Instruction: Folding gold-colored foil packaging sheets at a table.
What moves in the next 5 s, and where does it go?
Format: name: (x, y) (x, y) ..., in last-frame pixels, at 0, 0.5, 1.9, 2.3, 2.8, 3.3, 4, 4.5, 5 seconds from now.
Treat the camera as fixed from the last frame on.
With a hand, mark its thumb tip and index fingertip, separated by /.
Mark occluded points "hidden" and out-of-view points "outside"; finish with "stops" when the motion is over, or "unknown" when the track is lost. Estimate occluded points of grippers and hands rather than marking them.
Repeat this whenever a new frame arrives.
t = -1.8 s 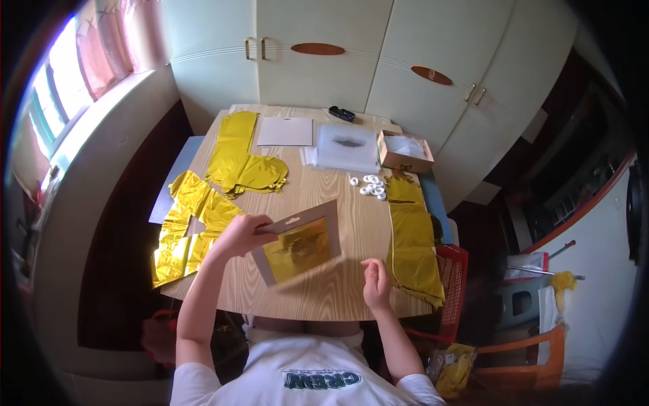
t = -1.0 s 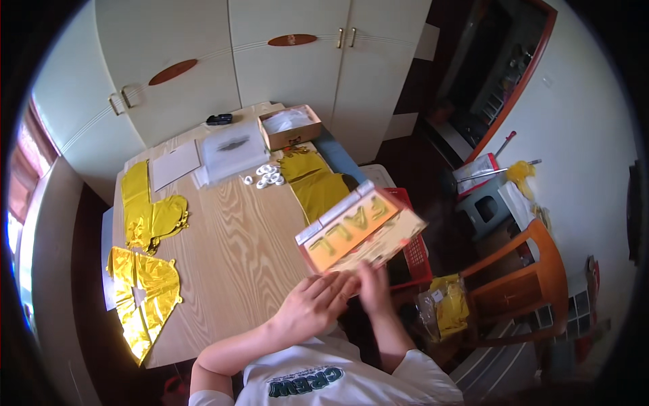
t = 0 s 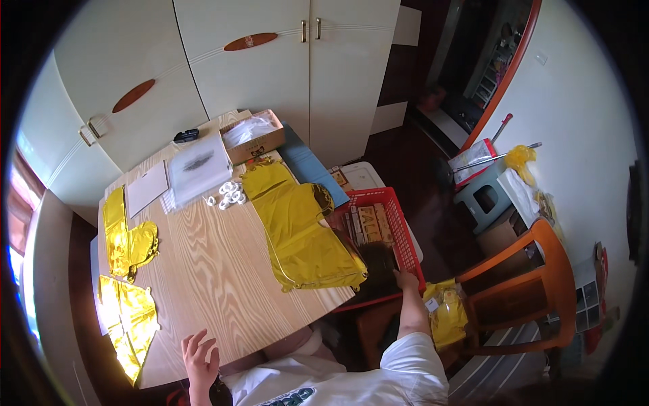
gold foil letter A balloon: (130, 318) (130, 318) (130, 318) (130, 318) (132, 325) (127, 317) (87, 325) (66, 310) (46, 327)
left hand: (214, 352)/(213, 342) (298, 375)/(296, 353) (234, 387)/(236, 385) (214, 402)/(214, 403) (152, 343)/(137, 329) (157, 338)/(142, 321) (67, 341)/(68, 340) unknown
right hand: (394, 271)/(402, 269) (312, 349)/(314, 356) (221, 373)/(215, 359) (185, 339)/(171, 329) (164, 326)/(160, 301) (164, 331)/(150, 317) (160, 330)/(151, 312) (160, 330)/(151, 312) (156, 330)/(146, 305)

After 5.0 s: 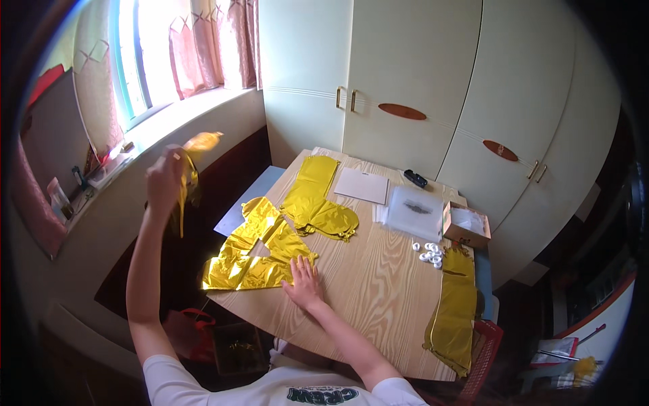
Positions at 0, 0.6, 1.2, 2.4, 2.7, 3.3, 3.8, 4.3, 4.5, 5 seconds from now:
gold foil letter A balloon: (193, 171) (277, 294) (355, 287) (308, 288) stops
gold foil letter F balloon: (453, 312) (453, 312) (453, 312) (451, 307) (456, 295) (523, 287) (455, 311) (384, 303) (379, 299) (374, 302)
left hand: (182, 158)/(179, 155) (236, 261)/(241, 257) (344, 231)/(340, 233) (394, 322)/(401, 300) (440, 329)/(450, 307) (440, 335)/(452, 311) (428, 292)/(430, 296) (363, 273)/(363, 252) (354, 268)/(355, 246) (346, 283)/(350, 268)
right hand: (284, 280)/(295, 258) (314, 291)/(317, 267) (404, 302)/(407, 308) (451, 313)/(450, 314) (468, 307)/(462, 309) (539, 299)/(533, 296) (434, 330)/(438, 323) (356, 331)/(361, 320) (342, 337)/(347, 324) (342, 352)/(344, 339)

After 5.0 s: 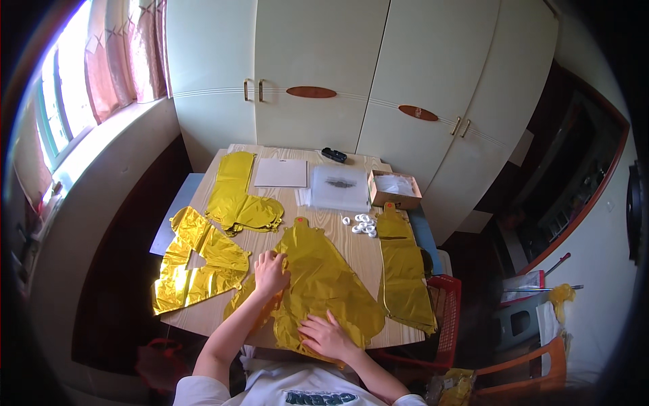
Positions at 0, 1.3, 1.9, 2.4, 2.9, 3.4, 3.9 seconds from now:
right hand: (304, 341)/(301, 328) (313, 335)/(311, 324) (337, 302)/(341, 280) (345, 306)/(350, 286) (345, 306)/(350, 287) (346, 310)/(354, 290) (345, 312)/(353, 292)

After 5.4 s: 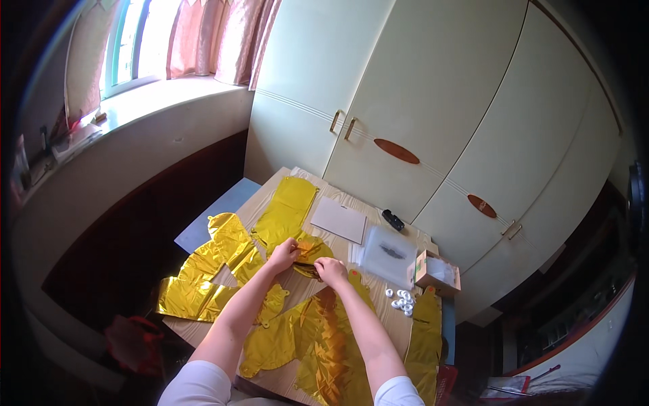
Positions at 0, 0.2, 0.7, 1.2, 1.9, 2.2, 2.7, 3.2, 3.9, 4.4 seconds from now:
gold foil letter L balloon: (287, 221) (287, 221) (287, 221) (293, 218) (299, 203) (309, 205) (310, 291) (329, 317) (349, 349) (342, 354)
left hand: (301, 251)/(296, 246) (299, 252)/(296, 246) (299, 256)/(299, 249) (297, 233)/(298, 231) (299, 160)/(301, 159) (305, 169)/(308, 168) (318, 343)/(325, 330) (266, 338)/(274, 338) (313, 323)/(317, 319) (321, 325)/(325, 299)
right hand: (314, 262)/(316, 262) (313, 260)/(315, 260) (313, 256)/(318, 252) (298, 271)/(298, 263) (292, 270)/(293, 260) (289, 274)/(296, 257) (328, 325)/(314, 321) (348, 360)/(346, 365) (370, 405)/(357, 388) (363, 401)/(362, 396)

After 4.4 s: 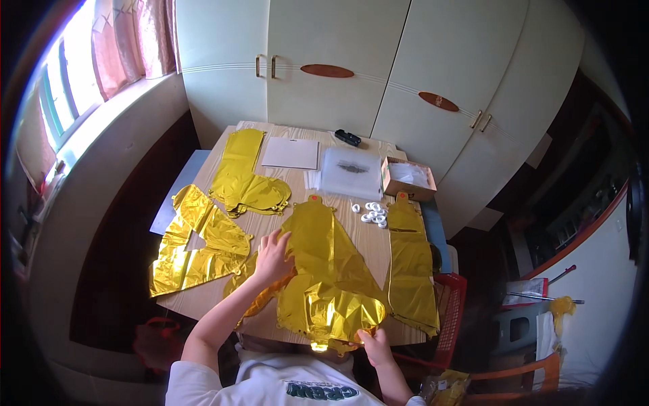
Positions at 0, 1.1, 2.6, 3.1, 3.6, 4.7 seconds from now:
left hand: (293, 259)/(290, 232) (318, 292)/(317, 260) (319, 293)/(317, 260) (330, 272)/(327, 243) unknown
right hand: (359, 330)/(357, 325) (342, 273)/(340, 260) (334, 283)/(334, 264) (334, 283)/(334, 265) (333, 283)/(336, 257) (342, 262)/(355, 253)

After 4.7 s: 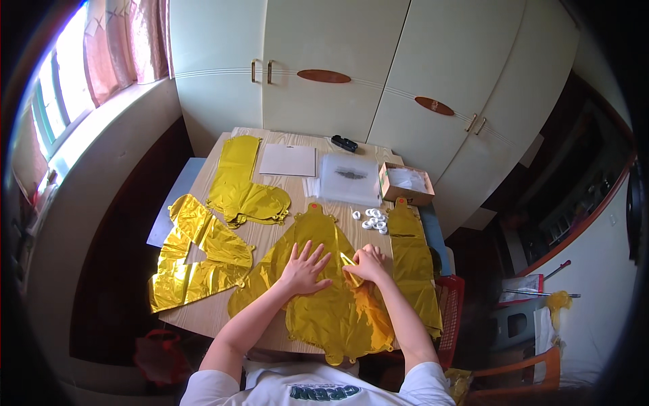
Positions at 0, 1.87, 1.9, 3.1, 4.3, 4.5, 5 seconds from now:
gold foil letter F balloon: (353, 274) (347, 271) (348, 271) (353, 289) (355, 293) (355, 294) (359, 296)
right hand: (345, 269)/(357, 260) (344, 276)/(348, 255) (344, 276)/(348, 256) (335, 290)/(335, 253) stops

